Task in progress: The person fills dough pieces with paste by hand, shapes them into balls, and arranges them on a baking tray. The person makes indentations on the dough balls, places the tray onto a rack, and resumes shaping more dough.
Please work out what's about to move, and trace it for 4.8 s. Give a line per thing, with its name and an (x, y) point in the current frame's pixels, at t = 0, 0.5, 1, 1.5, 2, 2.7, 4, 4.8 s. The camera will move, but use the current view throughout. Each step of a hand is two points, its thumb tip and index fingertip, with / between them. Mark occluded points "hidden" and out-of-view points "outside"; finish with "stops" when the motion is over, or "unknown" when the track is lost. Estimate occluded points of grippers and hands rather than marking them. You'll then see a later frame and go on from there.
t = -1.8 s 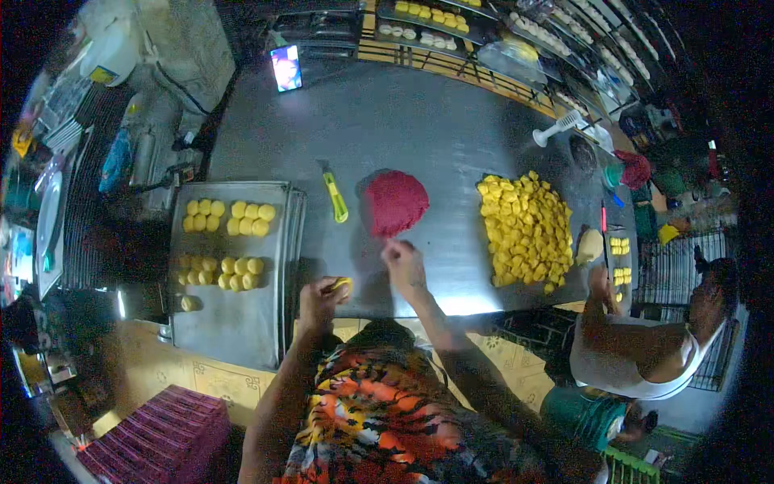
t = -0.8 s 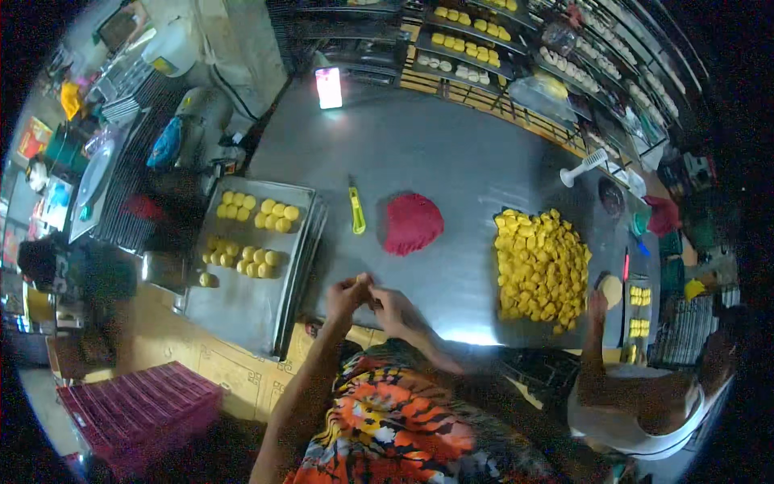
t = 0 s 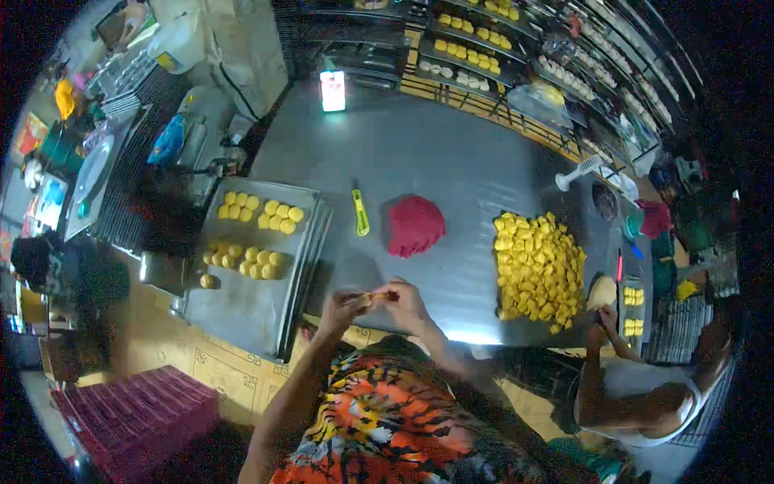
yellow dough piece: (368, 298) (309, 302) (260, 304) (231, 298) (205, 293) stops
yellow dough piece: hidden hidden hidden hidden hidden (329, 291) (363, 291) (308, 302)
left hand: (365, 300)/(366, 296) (360, 305)/(358, 290) (259, 308)/(257, 301) (222, 306)/(215, 289) (277, 313)/(267, 298) (332, 298)/(333, 295) (360, 290)/(357, 287) (361, 311)/(364, 302)
right hand: (381, 301)/(377, 291) (364, 302)/(365, 294) (292, 303)/(284, 293) (386, 311)/(384, 302) (513, 285)/(515, 276) (394, 259)/(398, 249) (370, 292)/(371, 283) (374, 314)/(373, 299)

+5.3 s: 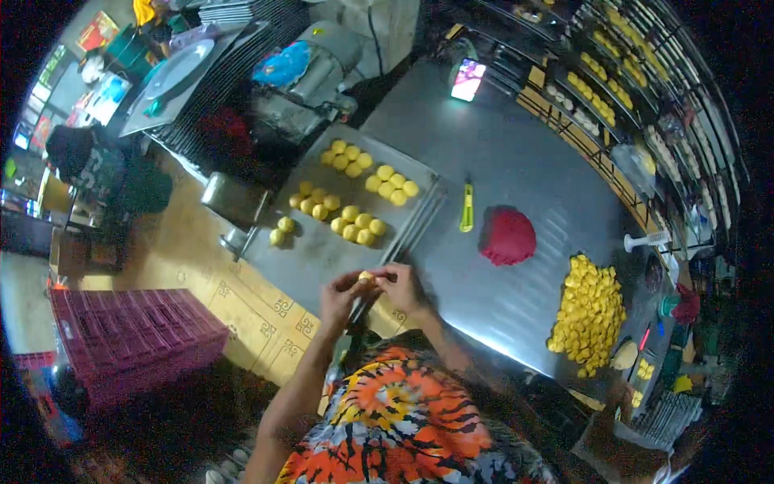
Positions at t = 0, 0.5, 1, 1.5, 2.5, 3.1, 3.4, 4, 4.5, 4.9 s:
yellow dough piece: (365, 278) (330, 255) (296, 233) stops
yellow dough piece: hidden hidden hidden (434, 281) (440, 275) (439, 284) (434, 284) (426, 284) (377, 270) (336, 258)
left hand: (365, 280)/(364, 273) (298, 254)/(302, 235) (356, 278)/(357, 262) (439, 280)/(438, 278) (450, 276)/(450, 276) (435, 283)/(438, 276) (451, 308)/(453, 305) (422, 288)/(417, 277) (280, 249)/(280, 236) (274, 257)/(277, 241)
right hand: (379, 276)/(373, 272) (440, 306)/(436, 297) (561, 291)/(566, 286) (474, 275)/(474, 266) (460, 294)/(460, 278) (447, 292)/(450, 281) (461, 304)/(464, 299) (436, 286)/(432, 279) (402, 300)/(395, 287) (492, 315)/(490, 306)

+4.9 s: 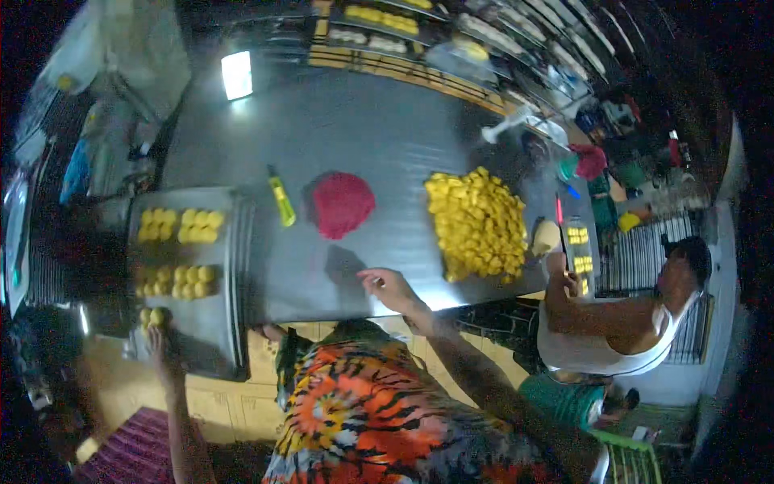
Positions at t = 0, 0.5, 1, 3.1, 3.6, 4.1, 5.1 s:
yellow dough piece: (187, 326) (149, 337) stops
yellow dough piece: hidden (422, 222) (270, 300) (316, 299) (246, 315) (215, 318) (161, 321)
left hand: (158, 349)/(151, 334) (266, 313)/(262, 301) (272, 303)/(272, 301) (306, 307)/(307, 301) (244, 320)/(243, 312) (170, 332)/(164, 315) (318, 286)/(319, 279)
right hand: (363, 284)/(356, 277) (423, 231)/(421, 228) (334, 240)/(341, 229) (316, 299)/(312, 290) (257, 309)/(253, 305) (269, 324)/(261, 315) (338, 274)/(335, 263)

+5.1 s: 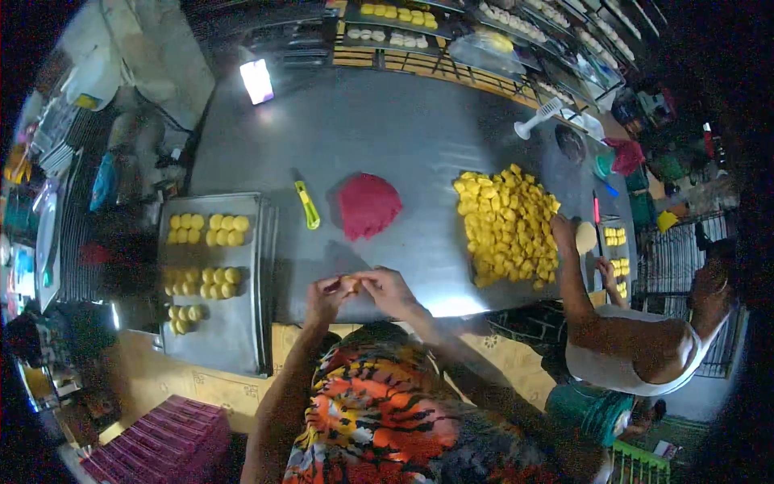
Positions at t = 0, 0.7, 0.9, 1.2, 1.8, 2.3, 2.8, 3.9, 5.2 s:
yellow dough piece: (351, 283) (314, 299) (335, 293) (325, 285) (321, 302) (300, 312) (280, 320) (192, 326) (192, 326)
pinch of red paste: hidden (378, 233) (345, 264) hidden hidden hidden hidden hidden hidden
left hand: (347, 289)/(349, 282) (316, 297)/(318, 297) (329, 286)/(334, 289) (330, 282)/(335, 283) (320, 302)/(315, 293) (334, 315)/(335, 305) (278, 324)/(278, 316) (251, 342)/(248, 332) (320, 314)/(320, 313)
right hand: (368, 278)/(366, 268) (369, 240)/(373, 238) (351, 270)/(351, 265) (346, 303)/(338, 289) (331, 304)/(328, 294) (352, 311)/(345, 297) (294, 310)/(285, 306) (491, 243)/(496, 230) (379, 231)/(385, 226)

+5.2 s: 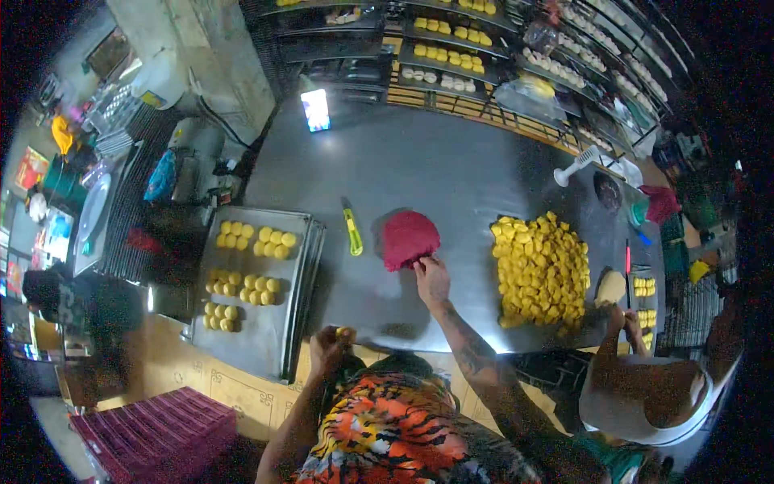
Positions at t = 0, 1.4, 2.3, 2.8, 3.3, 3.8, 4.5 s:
yellow dough piece: (343, 332) (373, 321) (298, 328) (273, 322) (250, 316) stops
yellow dough piece: hidden hidden hidden hidden hidden (432, 305) (339, 320)
left hand: (351, 333)/(350, 333) (367, 324)/(368, 323) (296, 334)/(297, 326) (259, 332)/(250, 313) (300, 341)/(301, 332) (376, 315)/(381, 307) (340, 324)/(341, 326)
right hand: (417, 264)/(423, 260) (378, 325)/(373, 313) (309, 326)/(304, 320) (415, 305)/(412, 291) (509, 296)/(513, 283) (441, 301)/(441, 295) (411, 266)/(418, 264)

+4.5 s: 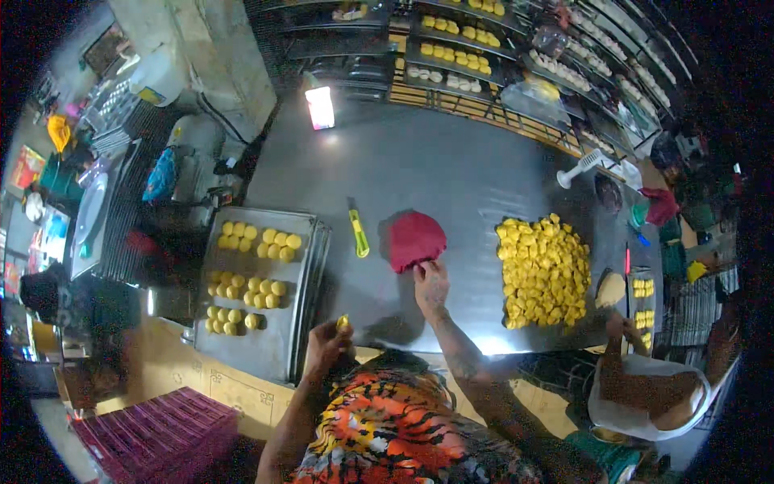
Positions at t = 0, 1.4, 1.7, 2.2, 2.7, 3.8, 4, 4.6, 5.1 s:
yellow dough piece: (343, 323) (371, 321) (379, 334) (325, 330) hidden (251, 335) (251, 335) (251, 335) hidden
yellow dough piece: hidden hidden hidden hidden hidden (363, 317) (330, 321) (366, 321) (371, 301)
pinch of red paste: hidden hidden hidden hidden hidden hidden (433, 263) (412, 286) hidden
left hand: (345, 327)/(345, 329) (365, 321)/(363, 319) (375, 342)/(373, 336) (321, 336)/(317, 324) (252, 341)/(246, 330) (362, 325)/(361, 317) (332, 324)/(332, 317) (372, 321)/(372, 321) (372, 305)/(379, 305)
right hand: (415, 268)/(422, 265) (380, 326)/(376, 312) (385, 333)/(382, 326) (338, 329)/(337, 324) (334, 341)/(327, 333) (416, 283)/(418, 273) (429, 265)/(438, 256) (409, 290)/(411, 284) (384, 314)/(379, 309)

